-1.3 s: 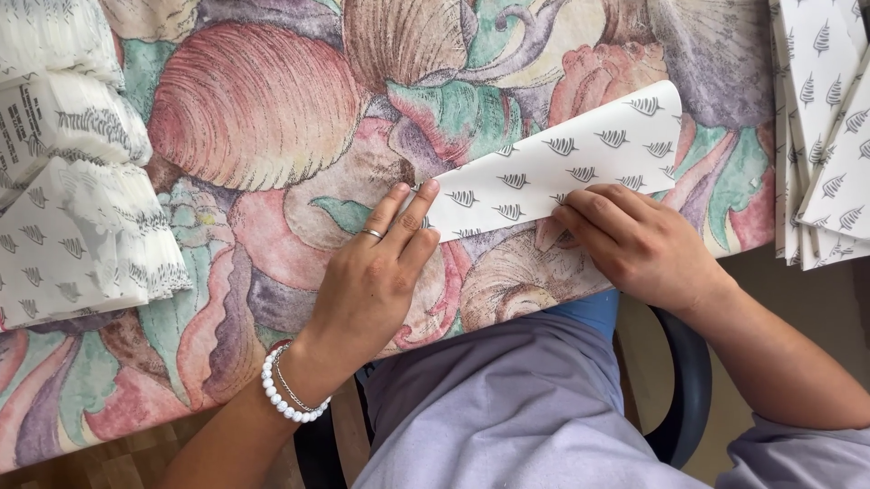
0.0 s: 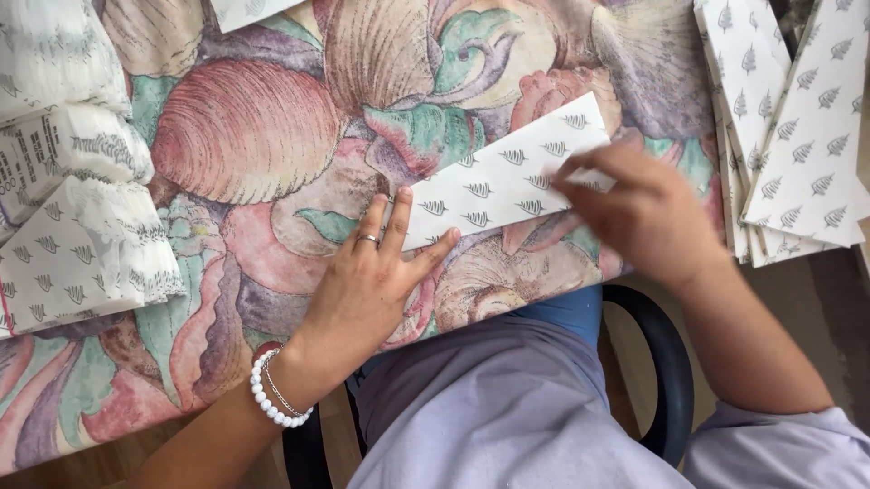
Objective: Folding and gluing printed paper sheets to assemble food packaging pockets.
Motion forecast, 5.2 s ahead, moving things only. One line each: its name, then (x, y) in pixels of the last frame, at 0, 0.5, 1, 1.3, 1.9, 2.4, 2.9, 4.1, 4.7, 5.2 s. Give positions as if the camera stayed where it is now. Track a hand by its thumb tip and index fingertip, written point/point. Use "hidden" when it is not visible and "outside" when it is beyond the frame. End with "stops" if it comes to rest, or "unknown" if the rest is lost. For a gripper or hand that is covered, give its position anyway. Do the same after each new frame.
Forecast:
folded fern-print paper pocket: (510, 177) (509, 176) (512, 177) (521, 177) (508, 221) (541, 198) (780, 112) (780, 121) stops
flat printed paper sheet: (252, 9) (252, 9) (252, 9) (252, 9) (252, 9) (252, 9) (252, 9) outside outside outside
left hand: (387, 263)/(458, 229) (380, 250)/(429, 224) (386, 256)/(430, 228) (408, 221)/(417, 198) (416, 228)/(398, 228) (479, 197)/(461, 186) (308, 31)/outside (270, 2)/outside outside outside
right hand: (575, 176)/(550, 175) (569, 219)/(546, 208) (492, 179)/(487, 160) (552, 122)/(565, 112) (598, 166)/(607, 164) (625, 204)/(637, 203) (806, 88)/(862, 36) outside outside outside

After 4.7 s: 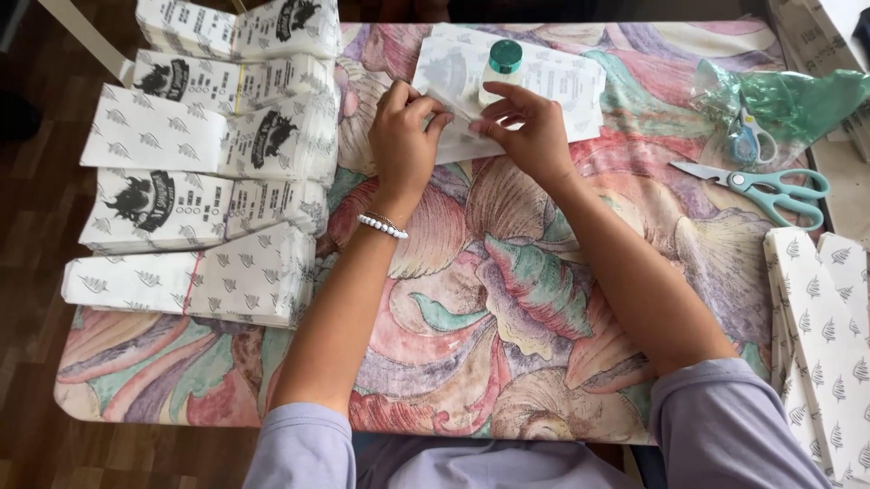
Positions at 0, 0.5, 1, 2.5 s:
glue bottle with green cap: (502, 75) (502, 75) (512, 50) (480, 98)
flat printed paper sheet: (503, 95) (497, 108) (450, 104) (490, 214)
left hand: (452, 115)/(439, 113) (418, 61)/(432, 94) (388, 79)/(387, 77) (389, 230)/(388, 207)
right hand: (470, 133)/(483, 87) (486, 122)/(494, 113) (504, 54)/(530, 12) (566, 246)/(612, 193)

